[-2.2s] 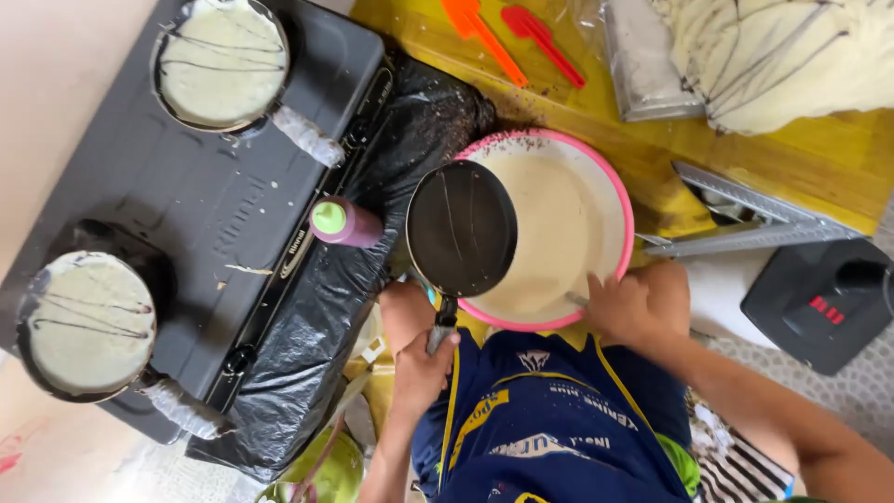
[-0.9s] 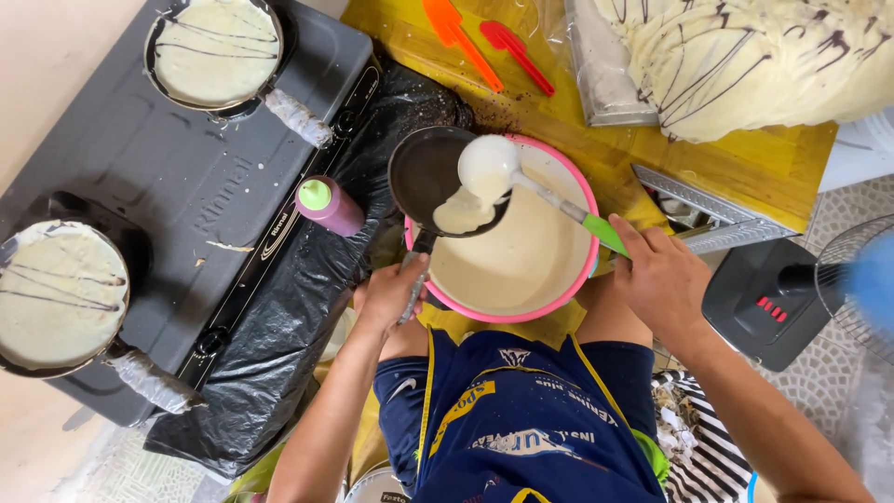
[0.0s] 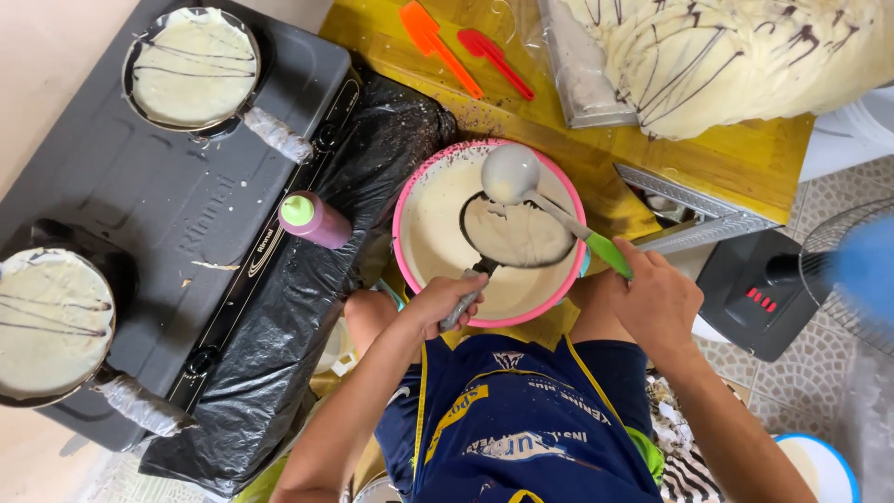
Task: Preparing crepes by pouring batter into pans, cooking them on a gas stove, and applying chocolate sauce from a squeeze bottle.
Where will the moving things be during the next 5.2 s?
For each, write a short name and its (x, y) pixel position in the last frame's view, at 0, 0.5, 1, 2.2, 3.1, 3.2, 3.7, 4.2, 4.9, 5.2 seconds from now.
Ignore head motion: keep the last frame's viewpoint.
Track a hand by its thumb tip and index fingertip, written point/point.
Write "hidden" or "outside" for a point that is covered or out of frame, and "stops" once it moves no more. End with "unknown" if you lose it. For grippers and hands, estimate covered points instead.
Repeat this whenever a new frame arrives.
small frying pan with wrapped handle: (515, 231) (526, 216) (542, 224) (467, 211) (203, 74) (202, 70) (190, 85) stops
small frying pan with wrapped handle: (193, 70) (193, 70) (193, 70) (193, 70) outside (481, 6) outside outside (145, 339) (308, 273)
ladle with green handle: (559, 215) (602, 211) (568, 211) (537, 298) (559, 306) stops
squeeze bottle with green cap: (316, 221) (316, 221) (316, 221) (316, 221) (316, 221) (316, 221) (316, 221) (316, 221) (309, 223) (422, 221)
left hand: (486, 276)/(480, 301) (486, 311)/(478, 324) (493, 315)/(488, 331) (429, 301)/(418, 308) (284, 120)/(301, 135) (281, 121)/(302, 134) (283, 164)/(333, 156) (442, 261)/(443, 252) (298, 412)/(298, 420) (358, 376)/(356, 399)
right hand: (621, 274)/(619, 240) (658, 287)/(662, 250) (622, 271)/(622, 240) (535, 304)/(546, 291) (519, 87)/(489, 91) (576, 130)/(546, 129) (683, 95)/(693, 55) (666, 48)/(685, 13) (303, 264)/(312, 186) (392, 223)/(427, 175)

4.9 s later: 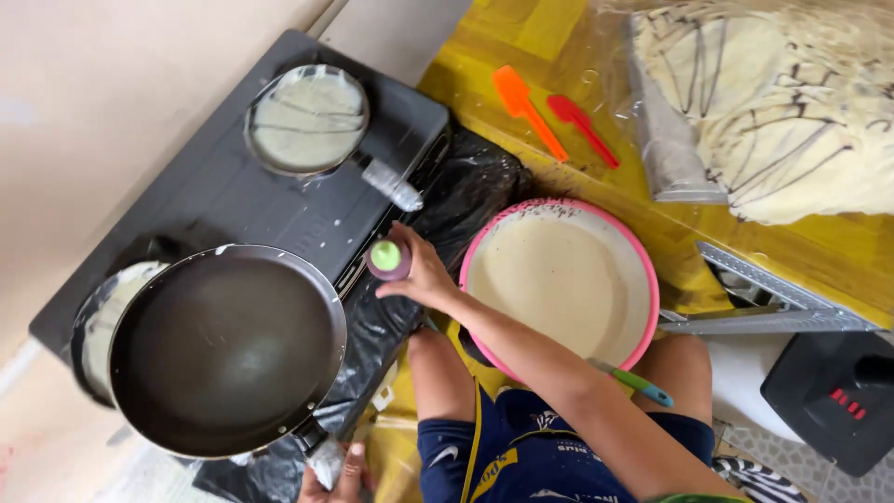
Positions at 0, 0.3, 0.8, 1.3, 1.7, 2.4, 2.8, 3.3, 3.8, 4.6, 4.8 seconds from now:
small frying pan with wrapped handle: (228, 351) (378, 307) (617, 322) (504, 277) (266, 329) (517, 293) (521, 268) (505, 253) (505, 238) (612, 295) (607, 279)
ladle with green handle: (626, 377) (626, 377) (626, 377) (626, 377) (626, 377) (638, 310) (642, 316) (610, 261) (609, 281) (653, 289) (689, 273)
squeeze bottle with green cap: (390, 258) (504, 273) (691, 381) (628, 275) (389, 250) stops
left hand: (357, 446)/(355, 453) (417, 417)/(412, 440) (575, 405)/(564, 414) (497, 381)/(496, 388) (373, 449)/(377, 446) (483, 368)/(461, 375) (487, 339)/(457, 347) (481, 314)/(482, 337) (516, 341)/(523, 348) (557, 362)/(541, 372) (561, 375)/(553, 382)
right hand: (377, 297)/(396, 223) (475, 271)/(511, 228) (661, 398)/(668, 347) (594, 259)/(626, 235) (386, 277)/(398, 218) (676, 329)/(677, 333) (709, 351)/(708, 323) (677, 309)/(668, 284) (698, 334)/(678, 310) (701, 353)/(701, 323) (757, 355)/(751, 316)

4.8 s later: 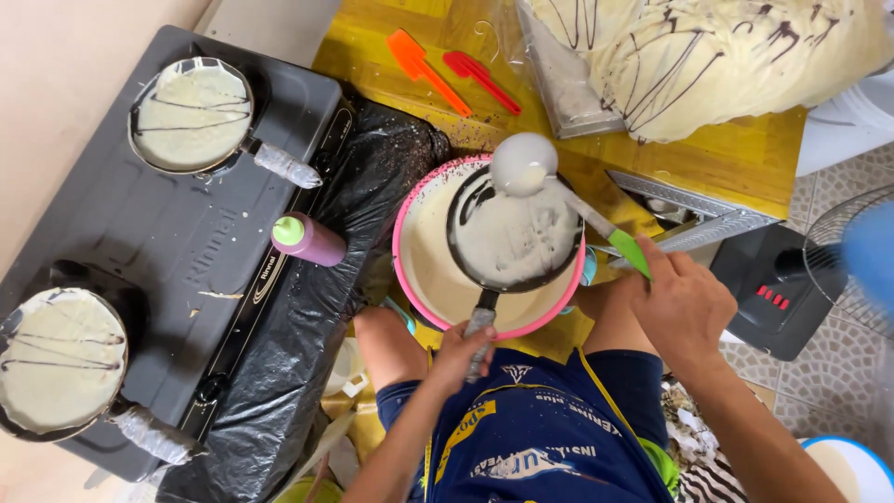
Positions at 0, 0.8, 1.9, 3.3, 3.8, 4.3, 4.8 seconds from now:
small frying pan with wrapped handle: (514, 228) (532, 224) (482, 241) (76, 353) stops
small frying pan with wrapped handle: (59, 363) (59, 363) (59, 363) (367, 139) outside outside (215, 299)
ladle with green handle: (580, 207) (553, 203) (536, 320) (564, 320) stops
left hand: (493, 329)/(488, 337) (507, 336)/(501, 340) (432, 328)/(426, 315) (150, 413)/(169, 401) unknown
right hand: (655, 272)/(643, 237) (635, 253)/(625, 227) (566, 330)/(558, 312) (491, 237)/(454, 224) (649, 105)/(670, 51) (649, 58)/(658, 7) (361, 317)/(358, 344)

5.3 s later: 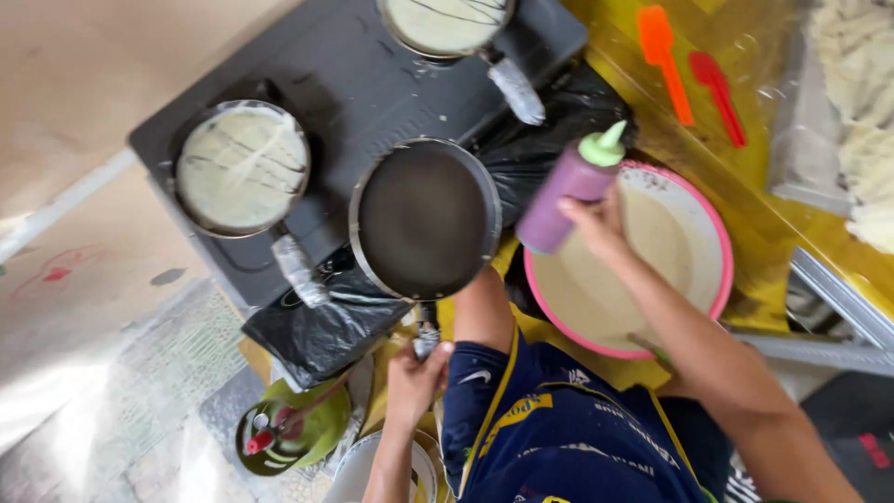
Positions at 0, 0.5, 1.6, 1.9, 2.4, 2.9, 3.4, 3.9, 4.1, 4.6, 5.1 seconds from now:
small frying pan with wrapped handle: (425, 219) (689, 310) (359, 218) (575, 250) (614, 250) (631, 233) (607, 218) (682, 247) (679, 272) (712, 262) (677, 242)
ladle with green handle: (648, 347) (648, 347) (648, 347) (648, 349) (752, 318) (699, 274) (713, 239) (703, 274) (718, 278) (775, 290) (757, 286)
squeeze bottle with green cap: (568, 193) (764, 327) (483, 180) stops
left hand: (450, 344)/(441, 376) (613, 372)/(591, 386) (433, 367)/(440, 364) (520, 350)/(500, 366) (543, 304)/(513, 305) (569, 283)/(554, 305) (557, 293)/(559, 321) (614, 286)/(602, 313) (620, 309)/(599, 327) (616, 331)/(600, 345) (602, 310)/(579, 321)
right hand: (565, 203)/(581, 173) (724, 351)/(746, 310) (473, 220)/(502, 167) (662, 360)/(668, 355) (802, 356)/(812, 352) (750, 343)/(766, 315) (762, 311)/(774, 285) (747, 346)/(764, 323) (754, 348)/(766, 327) (804, 370)/(824, 349) (784, 359)/(799, 343)

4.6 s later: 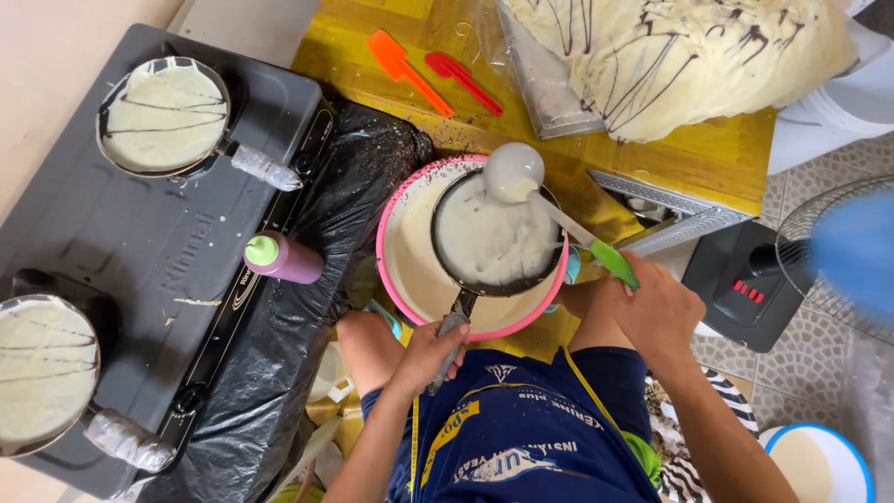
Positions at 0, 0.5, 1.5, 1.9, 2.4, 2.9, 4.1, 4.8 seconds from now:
small frying pan with wrapped handle: (163, 117) (163, 117) (163, 117) (155, 116) outside (635, 13) (140, 323) (469, 276)
small frying pan with wrapped handle: (497, 232) (468, 228) (454, 235) (424, 255) (164, 99) (164, 123) (169, 130) (169, 130)
ladle with green handle: (567, 224) (562, 224) (522, 310) (548, 314) stops
squeeze bottle with green cap: (285, 258) (285, 258) (285, 258) (285, 258) (285, 258) (285, 258) (285, 258) (541, 287)
left hand: (467, 325)/(466, 341) (451, 311)/(443, 329) (412, 316)/(399, 330) (432, 333)/(421, 351) (249, 155)/(273, 169) (217, 176)/(252, 176) (294, 430)/(283, 414) (448, 367)/(444, 383)
right hand: (616, 278)/(622, 252) (602, 275)/(613, 254) (515, 314)/(524, 292) (239, 160)/(255, 172) (448, 92)/(411, 92) (628, 160)/(633, 147) (306, 285)/(325, 239) (506, 306)/(521, 252)

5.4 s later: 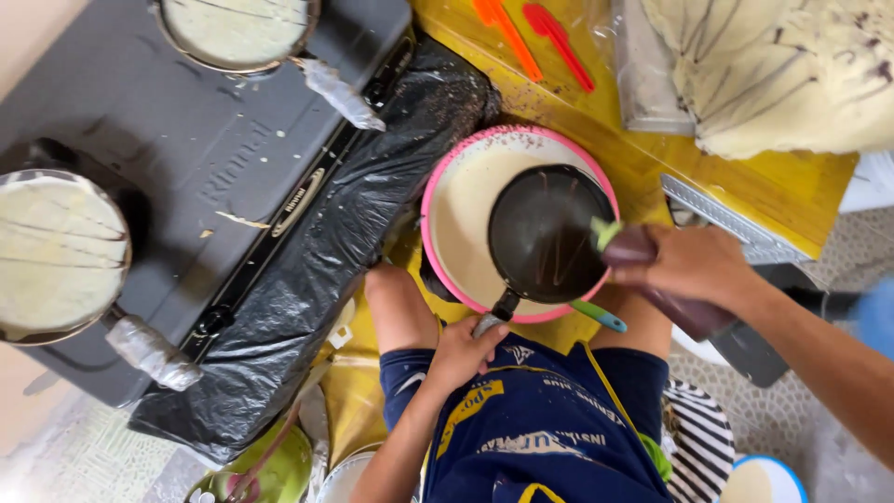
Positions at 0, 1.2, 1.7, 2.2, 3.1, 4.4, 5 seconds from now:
small frying pan with wrapped handle: (550, 235) (484, 229) (497, 206) (472, 182) (547, 222) (610, 215) (614, 193)
ladle with green handle: (595, 312) (589, 263) (620, 262) (585, 199) (616, 219) (676, 202) (696, 215)
squeeze bottle with green cap: (664, 277) (330, 194) stops
left hand: (502, 327)/(492, 342) (445, 312)/(423, 330) (449, 278)/(425, 290) (444, 256)/(442, 278) (503, 262)/(496, 286) (553, 329)/(549, 339) (540, 319)/(534, 322)
right hand: (612, 273)/(639, 240) (616, 289)/(619, 284) (689, 297)/(686, 272) (650, 257)/(640, 226) (661, 277)/(665, 246) (734, 275)/(733, 236) (752, 293)/(755, 255)

